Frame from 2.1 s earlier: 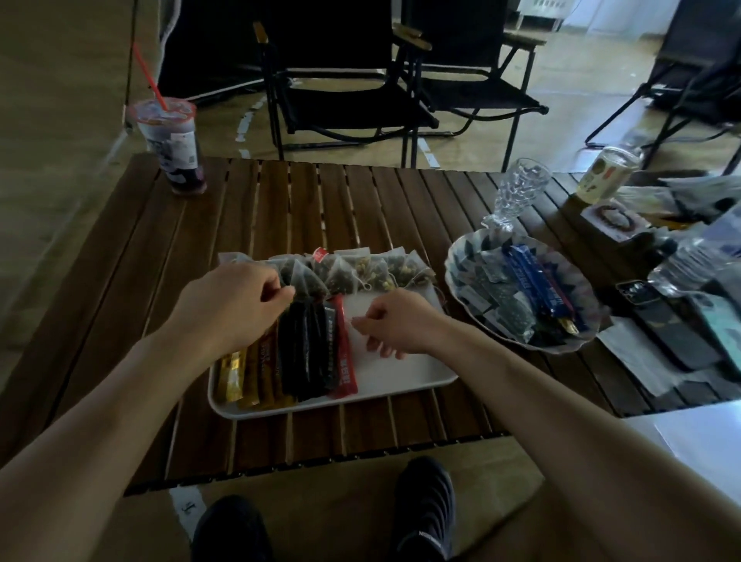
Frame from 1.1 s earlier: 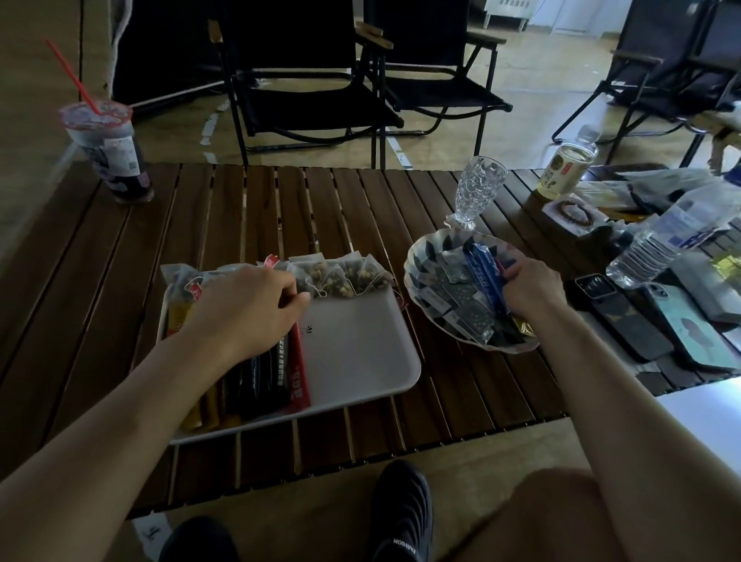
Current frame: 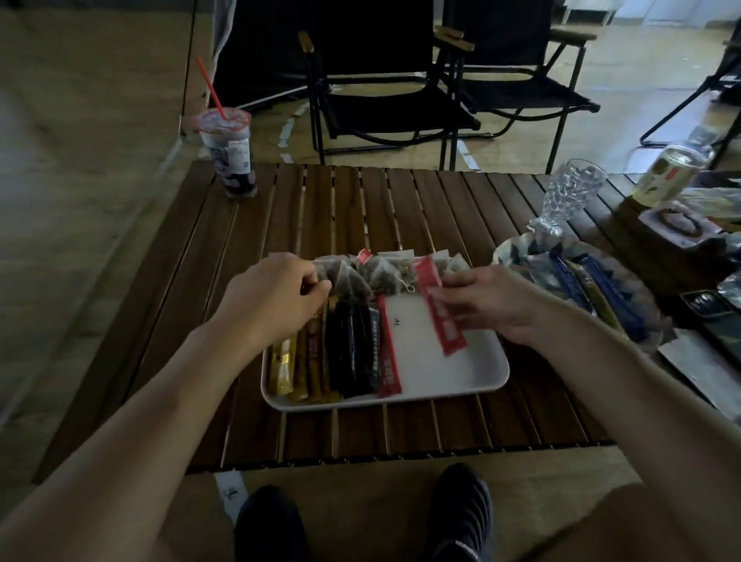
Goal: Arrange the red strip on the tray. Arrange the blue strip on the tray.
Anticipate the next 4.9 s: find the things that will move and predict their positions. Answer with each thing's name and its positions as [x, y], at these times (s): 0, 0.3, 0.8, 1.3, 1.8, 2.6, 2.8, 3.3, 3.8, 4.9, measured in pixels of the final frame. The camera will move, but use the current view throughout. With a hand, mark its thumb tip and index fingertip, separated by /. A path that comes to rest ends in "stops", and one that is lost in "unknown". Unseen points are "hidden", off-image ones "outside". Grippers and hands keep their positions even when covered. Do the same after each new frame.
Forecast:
red stick packet: [440, 305] [386, 342] stops
blue stick packet: [570, 285] [570, 285] [570, 285] [570, 285] [570, 285] [574, 279] [586, 274] [460, 292] [405, 345] [403, 346]
left hand: [331, 278]/[317, 294] [324, 278]/[309, 296] [328, 280]/[314, 294] [331, 282]/[316, 299] [367, 279]/[349, 295] [400, 286]/[380, 296] [396, 283]/[376, 295] [343, 282]/[327, 297] [335, 275]/[322, 290] [340, 281]/[325, 293]
right hand: [434, 297]/[427, 292] [383, 336]/[386, 330] [378, 333]/[388, 335] [376, 330]/[391, 342] [476, 283]/[480, 294] [565, 292]/[591, 287] [590, 276]/[593, 287] [461, 300]/[453, 306] [409, 340]/[412, 351] [408, 376]/[391, 302]

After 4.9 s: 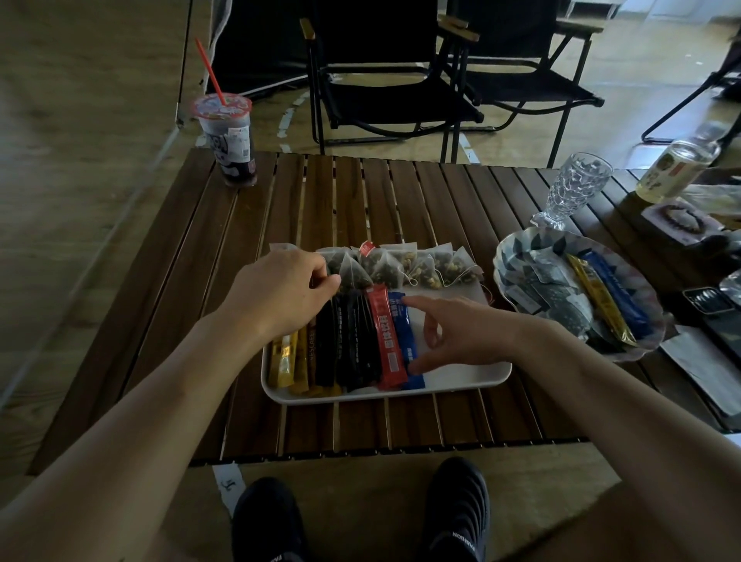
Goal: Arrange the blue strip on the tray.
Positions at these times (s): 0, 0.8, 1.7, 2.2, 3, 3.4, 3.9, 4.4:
blue stick packet: [614, 291] hidden [631, 257] [449, 260] [425, 330] [407, 333] stops
left hand: [342, 272]/[327, 285] [419, 266]/[398, 276] [405, 278]/[386, 288] [346, 275]/[332, 286] [333, 269]/[318, 284] [337, 272]/[323, 285] [337, 274]/[322, 287] [377, 273]/[360, 284]
right hand: [411, 370]/[394, 295] [607, 274]/[593, 276] [637, 265]/[638, 274] [457, 282]/[459, 265] [430, 327]/[424, 321] [415, 326]/[405, 322] [404, 330]/[407, 315] [443, 291]/[443, 288]

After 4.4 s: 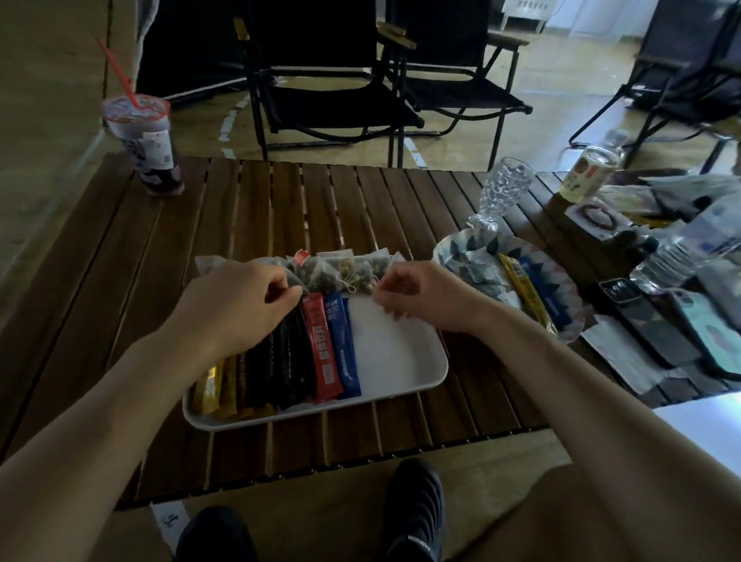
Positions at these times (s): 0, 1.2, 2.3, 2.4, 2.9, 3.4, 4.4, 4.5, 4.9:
blue stick packet: [548, 294] [527, 228] [333, 339] [333, 338] [341, 348] stops
yellow stick packet: [527, 292] [527, 292] [527, 292] [527, 292] [527, 292] [515, 282] [489, 261] [461, 257] [315, 305]
left hand: [305, 284]/[288, 296] [327, 294]/[310, 304] [265, 283]/[250, 299] [266, 284]/[251, 299] [273, 284]/[257, 299] [337, 278]/[317, 290] [323, 283]/[305, 292] [301, 283]/[287, 292] [195, 265]/[176, 292]
right hand: [376, 298]/[378, 295] [535, 246]/[541, 239] [332, 335]/[352, 352] [333, 338]/[352, 353] [341, 322]/[362, 343] [477, 284]/[487, 302] [485, 248]/[473, 249] [457, 240]/[444, 247] [314, 295]/[305, 301]

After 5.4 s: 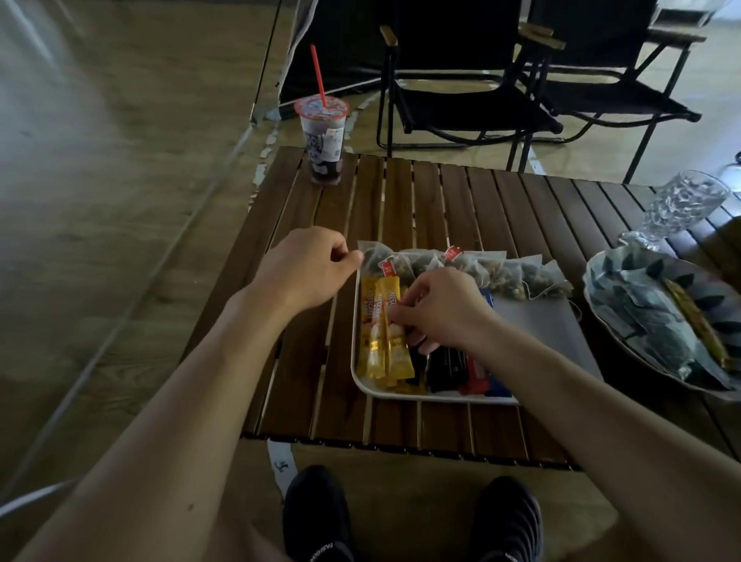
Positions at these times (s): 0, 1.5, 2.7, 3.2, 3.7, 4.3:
yellow stick packet: [394, 328] [423, 293] [423, 293] hidden hidden hidden
yellow stick packet: [696, 322] hidden [561, 283] [404, 327] [392, 330] [390, 361]
left hand: [362, 249]/[350, 265] [542, 299]/[526, 292] [471, 266]/[461, 265] [394, 260]/[386, 264] [397, 258]/[389, 261] [450, 282]/[437, 282]
right hand: [389, 309]/[399, 315] [681, 293]/[669, 296] [547, 284]/[538, 279] [403, 313]/[406, 312] [387, 311]/[399, 312] [483, 290]/[492, 306]

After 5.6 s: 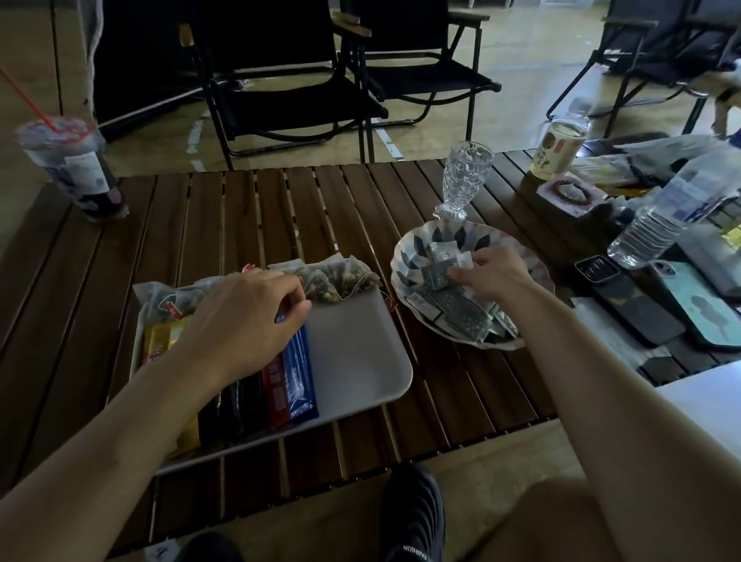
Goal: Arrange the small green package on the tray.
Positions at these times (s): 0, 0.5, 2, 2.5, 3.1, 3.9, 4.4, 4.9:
pair of small green sachets: [447, 271] [456, 229] [335, 326] stops
small green sachet: hidden hidden [436, 257] [436, 257] [441, 256] [461, 230] [354, 328] [326, 365]
left hand: [314, 303]/[303, 307] [283, 295]/[276, 299] [248, 308]/[241, 313] [256, 308]/[249, 313] [298, 304]/[290, 306] [285, 301]/[276, 305] [254, 306]/[246, 312] [243, 309]/[237, 313]
right hand: [449, 268]/[464, 272] [461, 222]/[462, 218] [347, 352]/[345, 320] [351, 330]/[341, 304] [426, 262]/[448, 258] [486, 225]/[478, 233] [354, 309]/[350, 304] [307, 344]/[294, 328]

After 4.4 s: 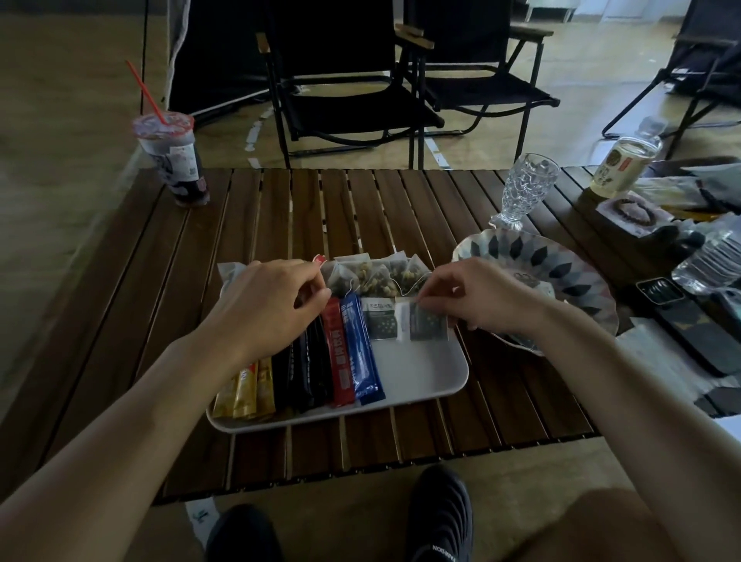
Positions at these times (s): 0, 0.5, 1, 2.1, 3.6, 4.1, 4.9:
small green sachet: [421, 321] [392, 353] stops
small green sachet bunch: hidden hidden hidden [505, 300] [429, 343] [436, 348] [422, 375]
left hand: [334, 290]/[325, 295] [324, 292]/[316, 296] [328, 295]/[321, 299] [377, 294]/[367, 296] [335, 297]/[325, 302] stops
right hand: [420, 303]/[416, 299] [373, 331]/[363, 315] [390, 357]/[383, 335] [509, 296]/[519, 270] [417, 319]/[410, 314] [421, 325]/[414, 323] [387, 370]/[375, 337]

